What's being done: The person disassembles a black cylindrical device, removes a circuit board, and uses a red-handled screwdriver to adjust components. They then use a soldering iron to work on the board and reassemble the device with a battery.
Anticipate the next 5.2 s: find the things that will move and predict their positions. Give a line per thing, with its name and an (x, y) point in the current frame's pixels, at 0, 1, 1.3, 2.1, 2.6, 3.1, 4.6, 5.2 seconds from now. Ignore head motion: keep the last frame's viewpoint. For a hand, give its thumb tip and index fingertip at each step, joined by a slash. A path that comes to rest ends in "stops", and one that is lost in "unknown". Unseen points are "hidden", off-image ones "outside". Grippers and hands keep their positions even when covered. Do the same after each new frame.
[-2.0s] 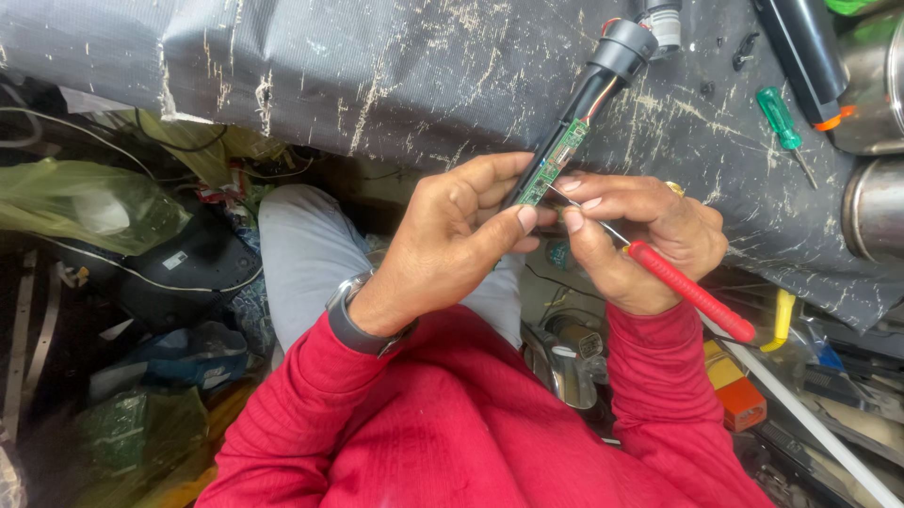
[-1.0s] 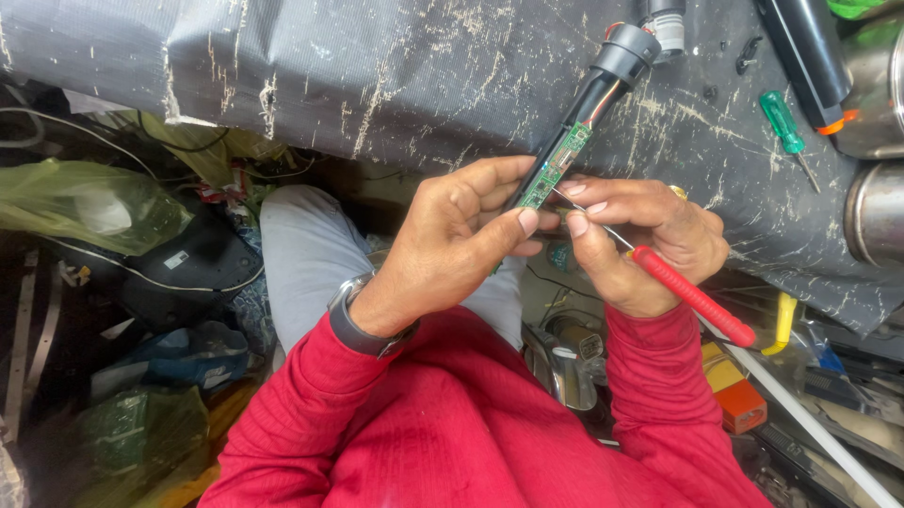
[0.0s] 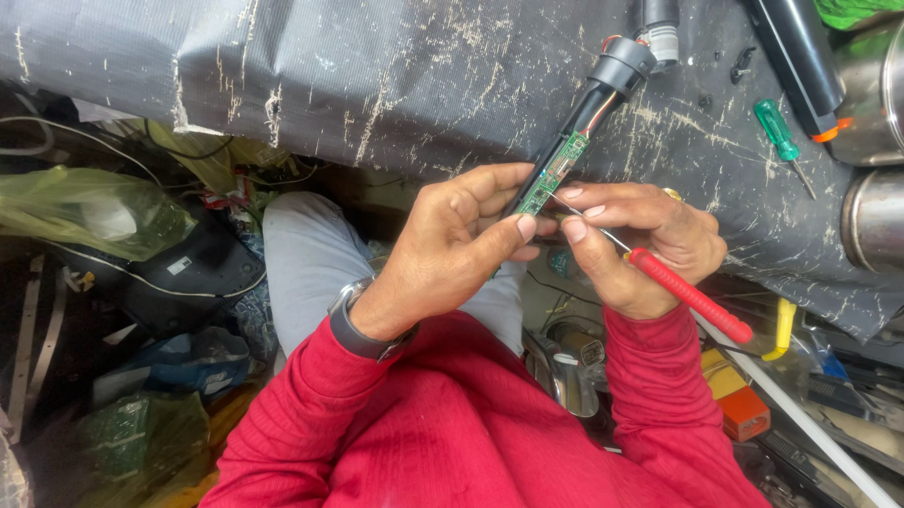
red-handled blade tool: (662, 277) (673, 265) (670, 265) (673, 262) (674, 262) (674, 261) (689, 274) (694, 267)
right hand: (572, 215)/(594, 212) (575, 205)/(597, 207) (573, 209)/(595, 204) (573, 207)/(591, 203) (574, 208)/(595, 202) (574, 207)/(595, 207) (592, 217)/(618, 211) (601, 198)/(628, 201)

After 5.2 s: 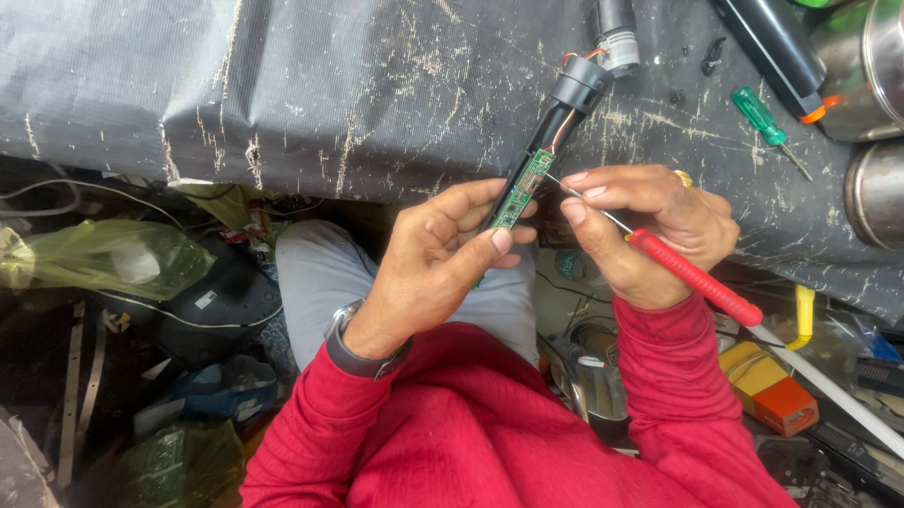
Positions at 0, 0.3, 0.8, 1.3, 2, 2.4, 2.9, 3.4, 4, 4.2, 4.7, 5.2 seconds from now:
red-handled blade tool: (667, 258) (658, 250) (670, 242) (679, 224) (688, 270) (593, 312) (588, 309) (599, 308) (602, 313) (592, 315) (677, 315) (716, 227)
left hand: (507, 235)/(517, 185) (505, 235)/(517, 187) (505, 237)/(517, 185) (504, 236)/(514, 185) (509, 237)/(516, 186) (530, 243)/(519, 192) (530, 241)/(515, 191) (529, 241)/(516, 191) (526, 241)/(518, 193) (525, 242)/(518, 193) (527, 236)/(524, 188) (530, 226)/(529, 191)
right hand: (569, 199)/(594, 200) (560, 195)/(584, 187) (565, 194)/(583, 185) (567, 188)/(580, 182) (581, 193)/(607, 188) (547, 216)/(574, 216) (539, 223)/(561, 213) (540, 217)/(564, 214) (541, 224)/(567, 221) (537, 230)/(565, 222) (604, 224)/(639, 219) (671, 150)/(697, 148)

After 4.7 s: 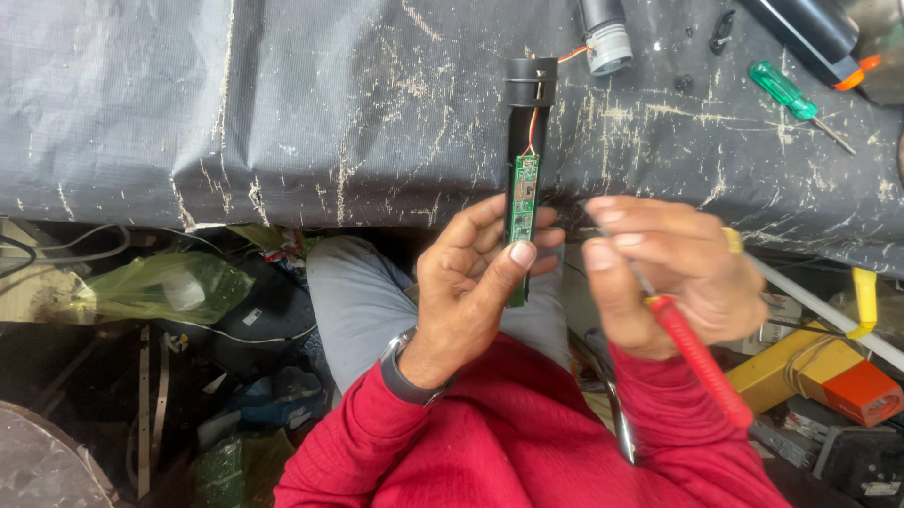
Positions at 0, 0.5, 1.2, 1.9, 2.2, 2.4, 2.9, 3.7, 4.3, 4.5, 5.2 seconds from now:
black cylindrical device with green circuit board: (525, 167) (544, 162) (540, 162) (539, 160) (541, 162) (543, 164) (544, 158) stops
red-handled blade tool: (678, 332) (737, 223) (612, 255) (584, 253) (585, 254) (599, 259) (598, 257) (590, 256) stops
left hand: (522, 249)/(519, 198) (522, 240)/(525, 200) (523, 239)/(523, 196) (528, 237)/(524, 195) (528, 237)/(522, 194) (528, 237)/(524, 195) (531, 216)/(513, 187) (530, 211)/(514, 181) stops
right hand: (598, 235)/(632, 229) (683, 138)/(714, 133) (564, 186)/(590, 172) (532, 186)/(557, 178) (528, 191)/(565, 179) (541, 188)/(569, 175) (549, 182)/(567, 165) (551, 181)/(567, 172) stops

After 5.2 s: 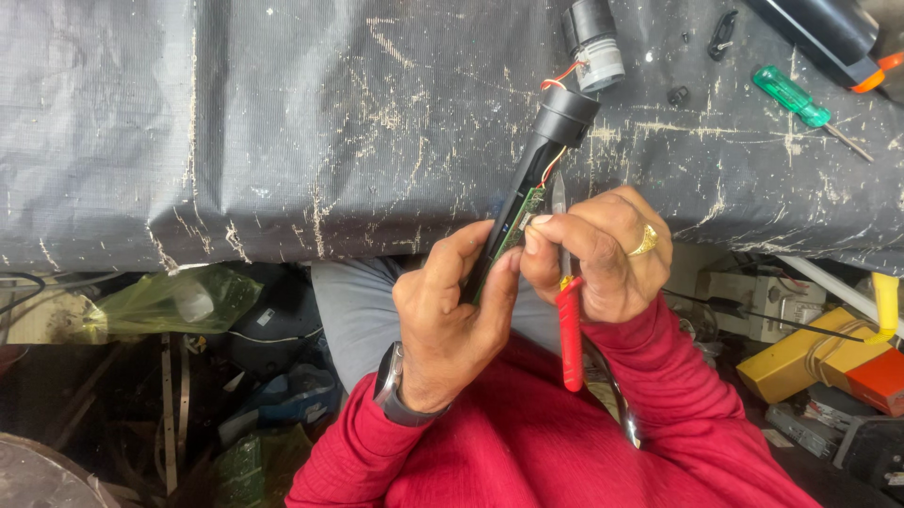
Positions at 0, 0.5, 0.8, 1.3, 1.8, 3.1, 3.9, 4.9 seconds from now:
red-handled blade tool: (569, 308) (569, 309) (570, 311) (579, 315) (622, 327) (593, 333) (587, 332) (604, 336)
right hand: (530, 219)/(546, 216) (530, 218)/(546, 215) (527, 222)/(543, 219) (521, 230)/(547, 222) (576, 259)/(580, 231) (544, 254)/(562, 254) (539, 248)/(556, 251) (556, 265)/(580, 264)

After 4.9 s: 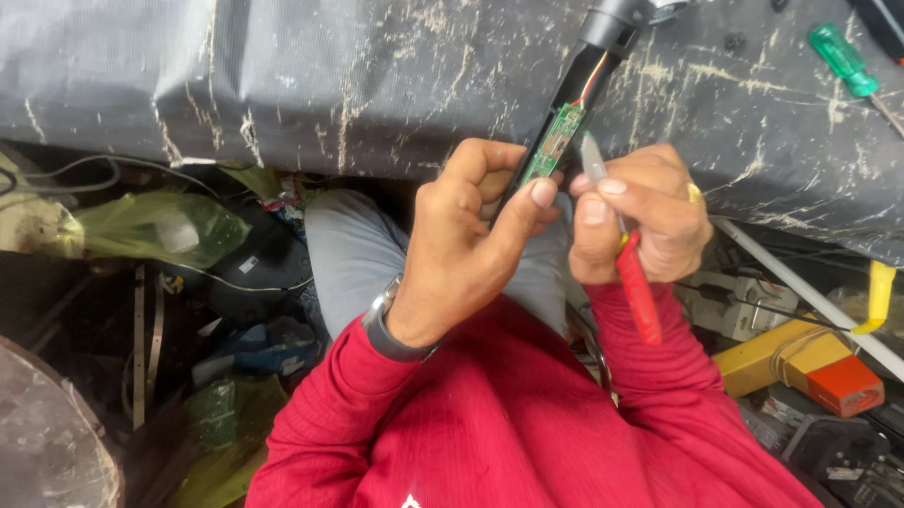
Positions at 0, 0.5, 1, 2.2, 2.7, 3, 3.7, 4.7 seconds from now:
black cylindrical device with green circuit board: (568, 113) (558, 104) (555, 114) (561, 117) (543, 127) (538, 128) (535, 128) (572, 100)
red-handled blade tool: (631, 268) (629, 279) (629, 289) (606, 263) (594, 330) (578, 324) (628, 335) (739, 304)
left hand: (543, 187)/(529, 165) (542, 188)/(532, 162) (545, 193)/(531, 161) (548, 193)/(531, 167) (541, 184)/(529, 158) (541, 184)/(530, 153) (550, 202)/(563, 170) (597, 189)/(599, 148)
right hand: (589, 196)/(618, 192) (587, 199)/(612, 196) (581, 213)/(602, 198) (554, 217)/(576, 181) (572, 303)/(579, 268) (532, 271)/(566, 269) (597, 284)/(612, 269) (689, 223)/(719, 205)

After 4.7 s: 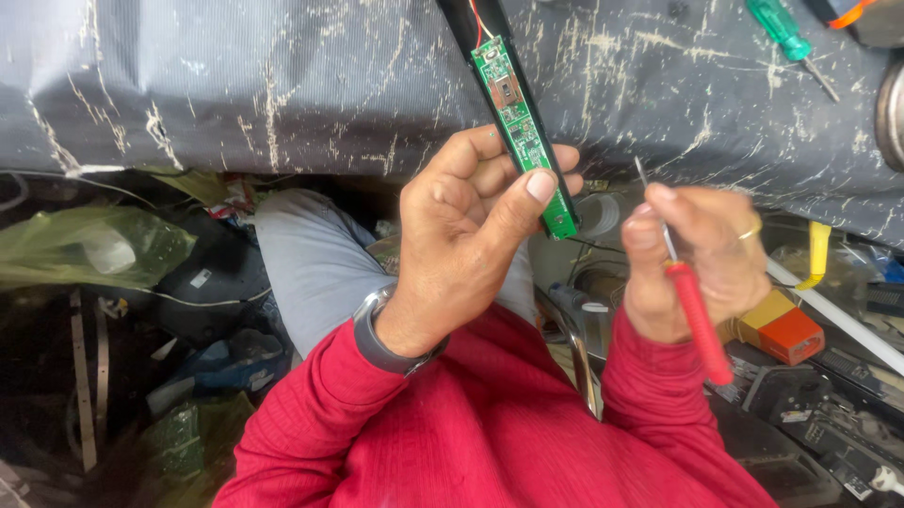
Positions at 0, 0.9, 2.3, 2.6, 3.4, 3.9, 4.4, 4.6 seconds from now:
black cylindrical device with green circuit board: (506, 87) (495, 47) (496, 48) (495, 46) (498, 45) (500, 42) (505, 31) (506, 28)
red-handled blade tool: (686, 289) (733, 260) (671, 275) (673, 276) (671, 286) (662, 298) (672, 312) (673, 315)
left hand: (538, 181)/(539, 137) (539, 137)/(531, 91) (540, 136)/(533, 85) (538, 135)/(531, 88) (543, 136)/(536, 98) (545, 140)/(541, 92) (553, 147)/(548, 97) (552, 146)/(548, 97)
right hand: (634, 209)/(662, 189) (659, 207)/(669, 177) (579, 185)/(611, 187) (584, 182)/(614, 186) (583, 184)/(615, 193) (579, 193)/(611, 202) (589, 199)/(623, 209) (586, 198)/(620, 211)

